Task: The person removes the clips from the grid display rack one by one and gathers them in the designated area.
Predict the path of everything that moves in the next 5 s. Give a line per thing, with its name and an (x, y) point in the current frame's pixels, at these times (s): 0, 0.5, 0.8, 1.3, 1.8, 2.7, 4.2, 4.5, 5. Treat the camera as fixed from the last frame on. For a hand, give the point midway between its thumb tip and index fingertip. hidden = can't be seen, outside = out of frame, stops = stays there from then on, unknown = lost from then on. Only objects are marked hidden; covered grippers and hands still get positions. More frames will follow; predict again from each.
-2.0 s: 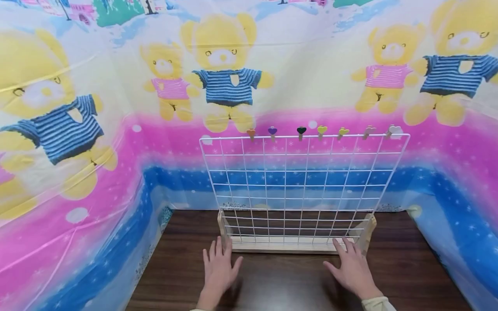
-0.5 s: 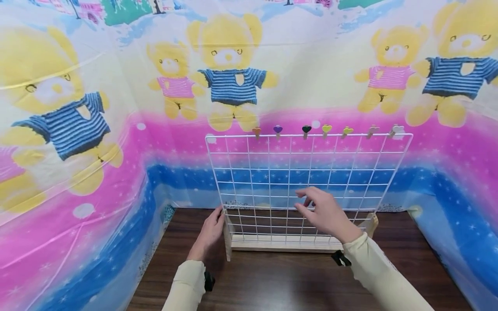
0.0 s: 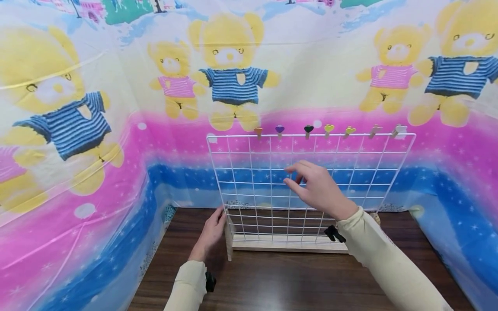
orange heart clip: (258, 131) (258, 131) (258, 131) (258, 131) (258, 131) (260, 133) (273, 237) (273, 248) (275, 258)
right hand: (277, 177) (263, 151) (258, 137) (251, 133) (250, 133) (253, 133) (266, 231) (267, 240) (268, 251)

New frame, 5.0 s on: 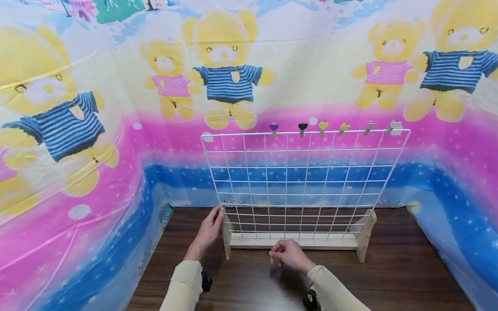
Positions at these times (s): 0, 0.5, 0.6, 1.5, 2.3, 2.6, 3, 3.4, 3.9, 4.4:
orange heart clip: (272, 257) (271, 263) (270, 264) (271, 268) stops
right hand: (265, 249) (264, 254) (264, 255) (265, 260) (264, 259) (264, 259) (269, 254) (274, 242) (276, 224) (277, 204)

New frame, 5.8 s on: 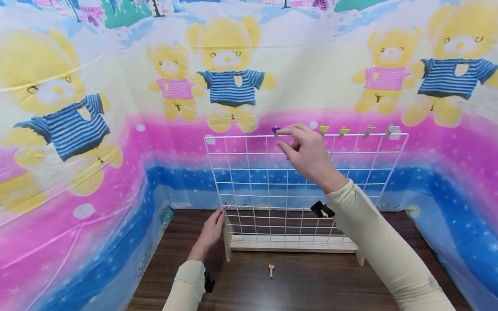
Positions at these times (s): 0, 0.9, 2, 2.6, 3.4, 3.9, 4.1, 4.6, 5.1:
purple heart clip: (275, 130) (276, 130) (278, 144) (286, 179) (289, 213) (289, 229) (288, 234) (286, 248) (286, 258)
right hand: (270, 140) (266, 131) (271, 143) (278, 178) (281, 211) (280, 226) (279, 231) (279, 242) (278, 251)

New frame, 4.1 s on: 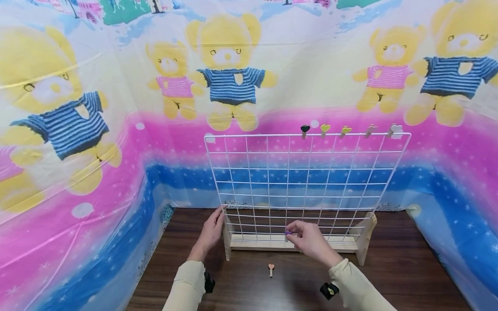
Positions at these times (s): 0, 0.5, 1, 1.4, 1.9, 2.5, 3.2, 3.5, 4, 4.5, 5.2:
purple heart clip: (288, 233) (286, 248) (286, 257) (287, 263) (285, 267) stops
right hand: (279, 231) (279, 241) (278, 250) (279, 255) (276, 259) (275, 261) (274, 259) (273, 258) (273, 258) (280, 248) (285, 220)

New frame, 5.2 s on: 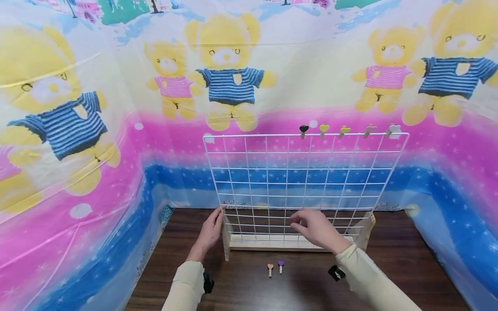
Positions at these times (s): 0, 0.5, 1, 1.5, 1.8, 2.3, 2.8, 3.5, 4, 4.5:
dark green heart clip: (303, 130) (303, 130) (303, 130) (303, 130) (305, 129) (305, 129) (305, 131) (304, 125) (304, 151) (302, 182)
right hand: (284, 220) (289, 189) (294, 157) (293, 133) (292, 129) (292, 129) (292, 130) (293, 126) (293, 149) (291, 181)

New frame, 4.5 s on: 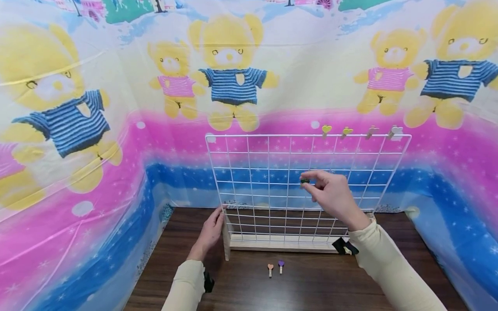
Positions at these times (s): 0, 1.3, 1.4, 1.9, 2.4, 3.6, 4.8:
dark green heart clip: (303, 182) (295, 249) (295, 251) (294, 260) (293, 262) stops
right hand: (293, 181) (286, 244) (286, 247) (285, 255) stops

